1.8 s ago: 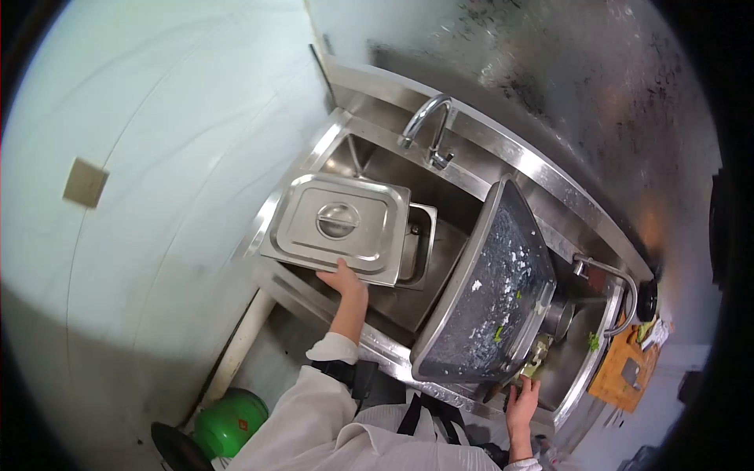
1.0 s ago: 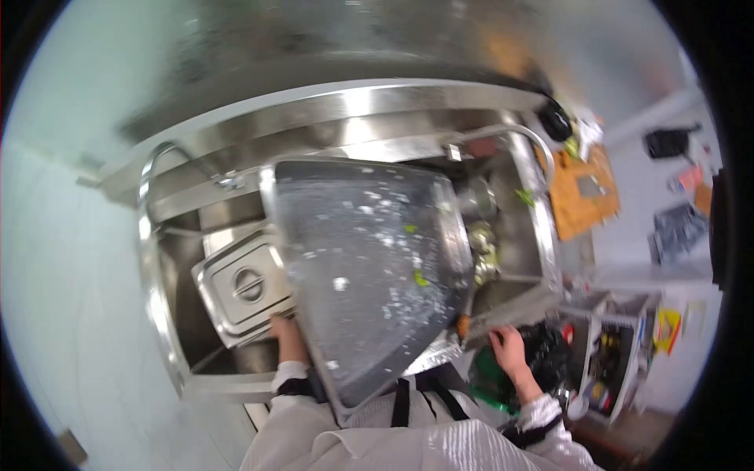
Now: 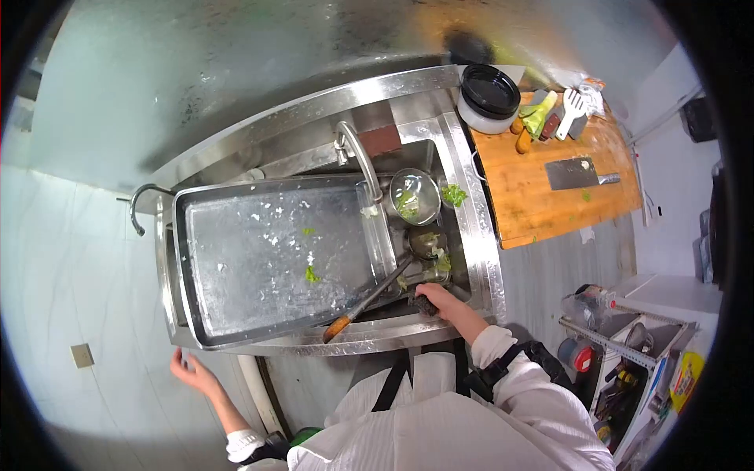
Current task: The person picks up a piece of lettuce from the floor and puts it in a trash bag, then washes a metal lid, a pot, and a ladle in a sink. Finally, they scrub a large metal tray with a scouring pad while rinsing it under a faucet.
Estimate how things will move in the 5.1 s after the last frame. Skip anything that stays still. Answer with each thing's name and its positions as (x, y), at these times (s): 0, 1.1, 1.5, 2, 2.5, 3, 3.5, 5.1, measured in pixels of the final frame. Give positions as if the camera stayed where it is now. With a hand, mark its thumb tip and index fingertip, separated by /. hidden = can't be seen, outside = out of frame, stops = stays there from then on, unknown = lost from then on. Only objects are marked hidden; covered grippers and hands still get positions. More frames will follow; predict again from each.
round steel pot: (413, 197) (413, 197) (413, 197) (412, 193) (412, 224) (372, 238) (373, 241) (351, 223)
steel wool scrubber: (425, 304) (411, 281) hidden hidden hidden hidden hidden hidden
large metal tray: (280, 259) (279, 256) (281, 249) (281, 237) (287, 245) (289, 233) stops
ladle with wooden handle: (384, 285) (384, 285) (384, 285) (381, 273) (408, 303) stops
left hand: (188, 354)/(176, 349) (193, 298)/(193, 303) (213, 291)/(202, 282) (350, 296)/(352, 292) (354, 285)/(351, 265) (329, 235)/(317, 232) (353, 266)/(347, 262) (328, 233)/(327, 225)
right hand: (413, 290)/(415, 292) (409, 269)/(414, 278) (408, 235)/(417, 222) (406, 215)/(413, 217) (411, 213)/(417, 211) (398, 227)/(401, 229) (405, 258)/(407, 253) (460, 293)/(462, 277)

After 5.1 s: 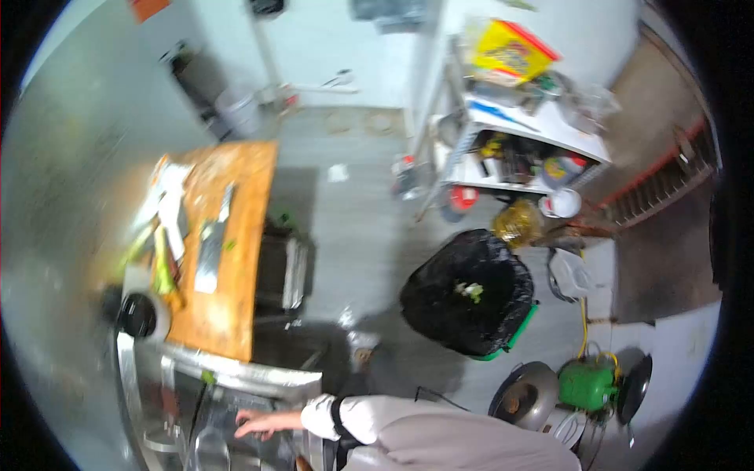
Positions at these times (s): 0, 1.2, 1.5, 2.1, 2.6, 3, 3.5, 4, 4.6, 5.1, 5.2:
round steel pot: (214, 452) (222, 441) (219, 438) (219, 437) (211, 432) (226, 435) (215, 438) (222, 434) (226, 425) (205, 419) (206, 419)
steel wool scrubber: hidden hidden hidden hidden hidden hidden (224, 461) (218, 425) (241, 447) (217, 438) (217, 438)
left hand: (215, 470)/(212, 466) (182, 433)/(175, 433) (178, 433)/(183, 432) (230, 458)/(229, 452) (216, 458)/(206, 458) (216, 461)/(204, 455) (220, 464)/(212, 466) (219, 461)/(205, 451) (225, 455)/(213, 447) (180, 446)/(180, 447) (178, 440)/(180, 442)
right hand: (240, 441)/(238, 428) (244, 451)/(242, 453) (241, 449)/(239, 451) (236, 460)/(227, 458) (230, 447)/(225, 444) (233, 438)/(225, 430) (228, 457)/(221, 459) (227, 431)/(224, 426) (246, 445)/(241, 439) (224, 440)/(222, 441) (225, 440)/(223, 441)

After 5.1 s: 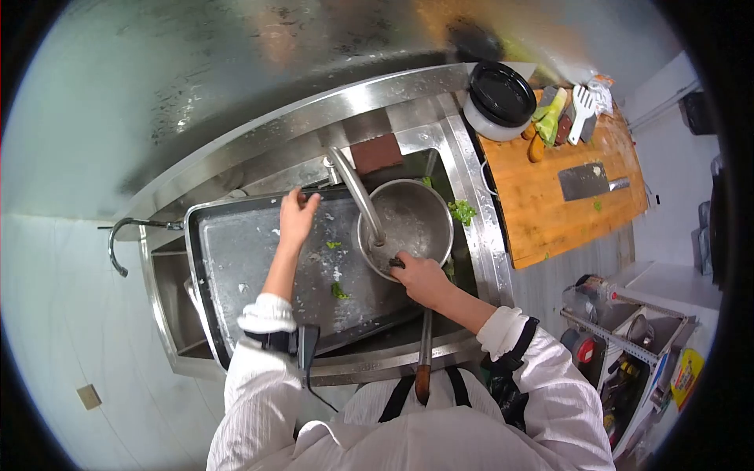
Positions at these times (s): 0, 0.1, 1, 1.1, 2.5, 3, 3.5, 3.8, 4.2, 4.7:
round steel pot: (404, 230) (406, 230) (384, 267) (383, 268) (395, 269) (386, 272) (375, 250) (382, 263) (384, 250) (392, 253)
steel wool scrubber: (397, 264) (397, 264) (377, 308) (379, 307) (404, 268) (402, 263) (363, 284) (404, 241) (370, 279) (407, 279)
faucet lever handle: (320, 185) (323, 185) (332, 175) stops
left hand: (323, 199)/(308, 191) (325, 188)/(320, 190) (366, 299)/(366, 286) (361, 301)/(358, 284) (368, 291)/(347, 271) (348, 278)/(343, 243) (353, 286)/(356, 274) (356, 294)/(337, 268) (362, 280)/(339, 262) (367, 287)/(342, 258)
right hand: (404, 278)/(397, 274) (405, 280)/(399, 275) (388, 317)/(371, 301) (394, 311)/(378, 295) (402, 283)/(403, 275) (413, 293)/(405, 283) (370, 310)/(359, 289) (412, 283)/(396, 266) (371, 310)/(361, 282) (411, 298)/(410, 292)

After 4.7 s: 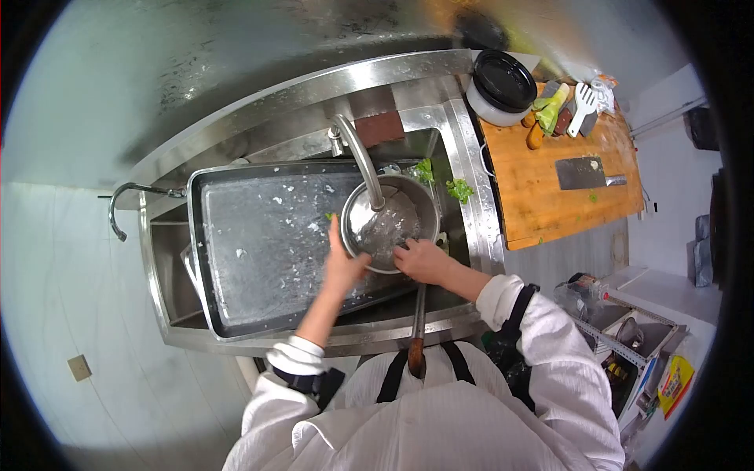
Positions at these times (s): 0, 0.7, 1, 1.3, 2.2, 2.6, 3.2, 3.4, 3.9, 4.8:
round steel pot: (390, 224) (388, 239) (392, 241) (388, 236) (398, 232) (393, 238) (403, 236) (403, 234) (390, 234) (396, 249)
steel wool scrubber: (403, 250) (384, 224) (369, 218) (390, 207) (363, 239) (399, 216) (404, 217) (382, 258) (413, 228) (393, 222)
left hand: (363, 255)/(340, 225) (359, 265)/(340, 229) (366, 272)/(359, 239) (365, 266)/(371, 254) (366, 254)/(350, 215) (358, 256)/(348, 218) (368, 257)/(357, 220) (370, 256)/(356, 219) (351, 243)/(351, 207) (362, 266)/(361, 245)
right hand: (406, 269)/(405, 263) (390, 245)/(386, 233) (356, 230)/(368, 214) (370, 200)/(384, 198) (367, 247)/(362, 237) (398, 235)/(393, 225) (407, 235)/(404, 230) (386, 260)/(379, 253) (421, 251)/(417, 245) (399, 245)/(390, 234)

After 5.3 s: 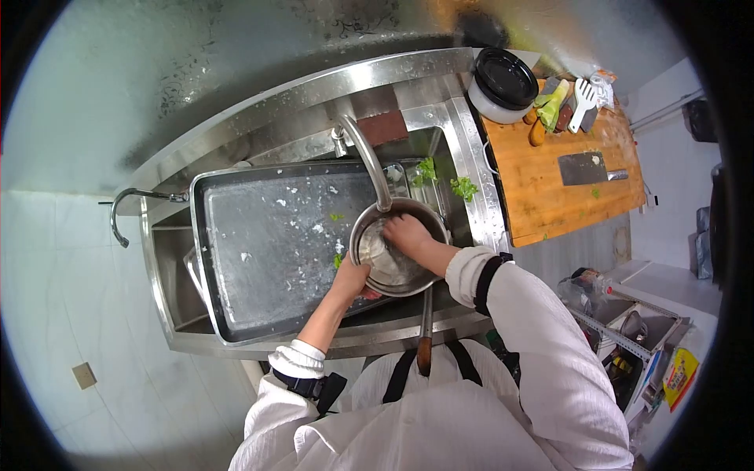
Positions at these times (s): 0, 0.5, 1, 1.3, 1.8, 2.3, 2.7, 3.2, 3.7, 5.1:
round steel pot: (399, 246) (400, 251) (397, 247) (387, 232) (383, 217) (392, 234) (392, 214) (401, 192) (379, 181) (390, 211)
steel wool scrubber: (390, 223) (377, 241) (409, 246) (428, 198) (427, 199) (409, 180) (392, 199) (367, 228) (375, 230) (400, 170)
left hand: (369, 267)/(370, 256) (368, 264)/(371, 263) (362, 236)/(359, 247) (333, 151)/(324, 144) (337, 149)/(337, 150) (362, 199)/(366, 208) (361, 200)/(370, 211) (353, 203)/(371, 202) (362, 209)/(375, 203) (351, 203)/(364, 216)
right hand: (391, 246)/(385, 238) (390, 245)/(385, 243) (410, 267)/(401, 250) (417, 201)/(413, 197) (415, 200)/(414, 195) (400, 189)/(402, 179) (368, 205)/(370, 188) (376, 240)/(367, 221) (385, 234)/(385, 218) (400, 184)/(401, 167)

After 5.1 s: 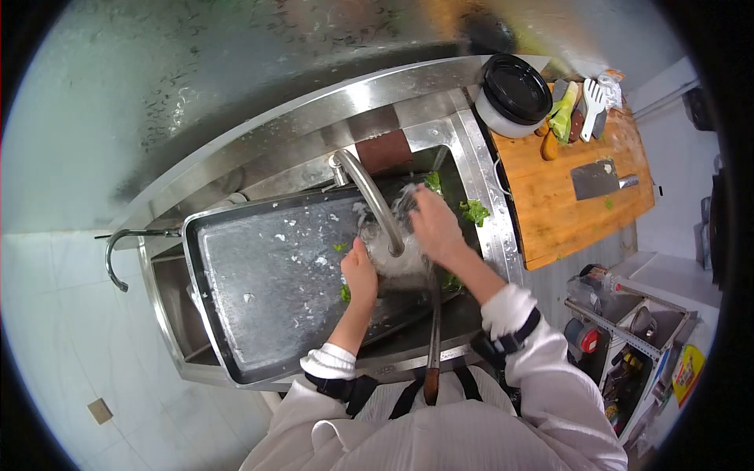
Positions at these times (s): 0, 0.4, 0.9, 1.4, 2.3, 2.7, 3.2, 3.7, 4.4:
round steel pot: (397, 245) (369, 250) (370, 252) (391, 276) (374, 248) (400, 242) (385, 259) (370, 269) (417, 244)
steel wool scrubber: (408, 207) (393, 234) (374, 268) (421, 224) hidden hidden (450, 223) (434, 262) (418, 289)
left hand: (355, 240)/(370, 252) (322, 256)/(338, 253) (317, 263)/(335, 257) (341, 248)/(356, 256) (326, 258)/(343, 251) (340, 256)/(357, 247) (342, 269)/(357, 261) (335, 262)/(353, 248) (324, 216)/(305, 199)
right hand: (408, 223)/(408, 203) (402, 251)/(400, 219) (382, 281)/(376, 247) (417, 224)/(419, 214) (430, 225)/(426, 216) (372, 262)/(373, 249) (448, 211)/(440, 207) (427, 246)/(414, 243) (424, 297)/(414, 287)

